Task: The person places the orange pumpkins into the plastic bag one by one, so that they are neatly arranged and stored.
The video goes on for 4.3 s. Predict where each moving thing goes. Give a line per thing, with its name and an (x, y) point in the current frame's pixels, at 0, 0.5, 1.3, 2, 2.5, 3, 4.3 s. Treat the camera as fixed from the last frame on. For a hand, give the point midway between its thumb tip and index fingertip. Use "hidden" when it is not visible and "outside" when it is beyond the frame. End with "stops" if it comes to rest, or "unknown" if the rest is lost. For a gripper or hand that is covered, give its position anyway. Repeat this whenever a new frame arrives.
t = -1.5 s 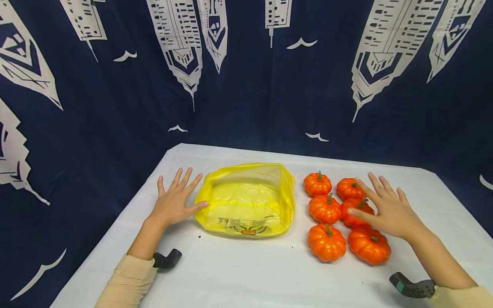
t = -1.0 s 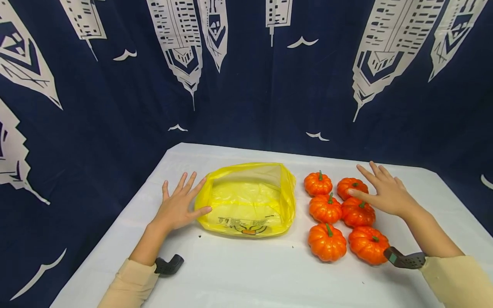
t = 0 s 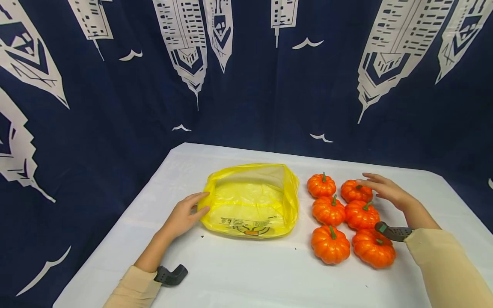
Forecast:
small orange pumpkin: (356, 191) (355, 190) (355, 187) (344, 172) (324, 166) (304, 170) (246, 185)
right hand: (366, 178) (361, 185) (360, 182) (350, 166) (330, 161) (310, 165) (252, 179)

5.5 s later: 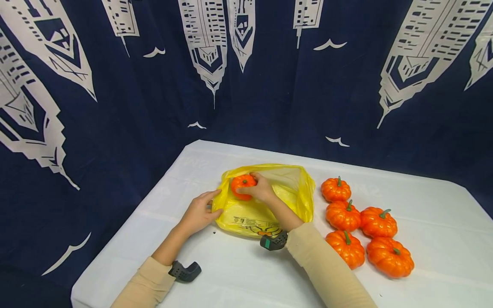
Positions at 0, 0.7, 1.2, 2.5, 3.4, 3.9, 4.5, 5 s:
right hand: (249, 180) (250, 177) (250, 178) (266, 176) (306, 164) (329, 162) (343, 172) (342, 180)

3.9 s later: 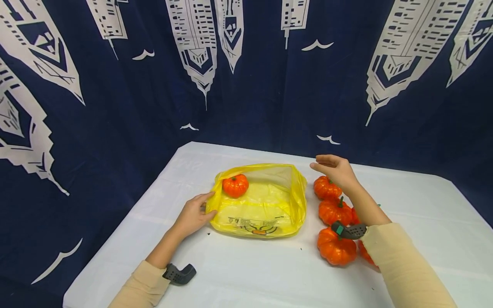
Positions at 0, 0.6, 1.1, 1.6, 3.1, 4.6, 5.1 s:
small orange pumpkin: (327, 188) (327, 188) (326, 187) (327, 187) (314, 169) (270, 180) (263, 184)
right hand: (319, 160) (334, 170) (333, 177) (331, 181) (320, 161) (275, 174) (268, 179)

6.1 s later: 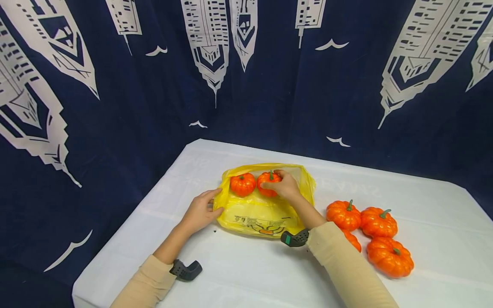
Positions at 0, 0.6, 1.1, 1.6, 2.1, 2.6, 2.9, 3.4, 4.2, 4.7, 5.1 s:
right hand: (274, 177) (273, 177) (272, 176) (273, 175) (280, 172) (296, 172) (307, 173) (340, 182) (394, 187) (400, 197) (389, 210)

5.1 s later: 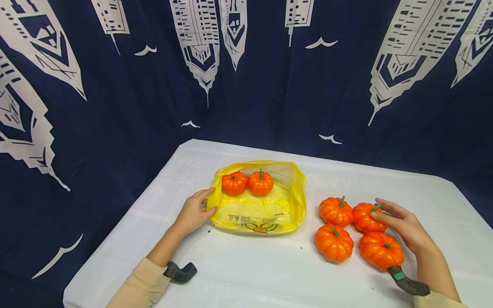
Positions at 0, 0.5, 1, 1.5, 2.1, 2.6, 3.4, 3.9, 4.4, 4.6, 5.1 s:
small orange pumpkin: (370, 217) (369, 217) (370, 217) (375, 213) (374, 204) (358, 199) (316, 189) (289, 180) (279, 176) (282, 175) (286, 180)
right hand: (380, 205) (374, 209) (375, 209) (382, 203) (382, 193) (367, 189) (325, 179) (297, 171) (289, 169) (291, 168) (295, 172)

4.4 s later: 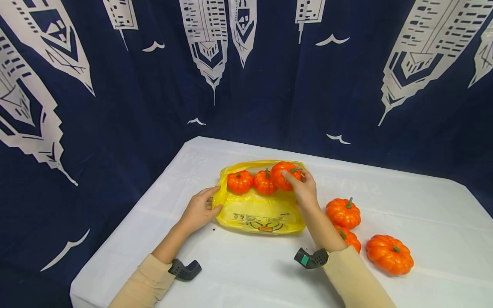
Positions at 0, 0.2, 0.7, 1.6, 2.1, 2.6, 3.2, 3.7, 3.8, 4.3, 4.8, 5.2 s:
small orange pumpkin: (287, 176) (289, 175) (293, 180) (291, 186) stops
right hand: (296, 169) (298, 168) (302, 172) (301, 179) (305, 176) (305, 173) (310, 185) (333, 190) (341, 191) (358, 192) (356, 195) (351, 199)

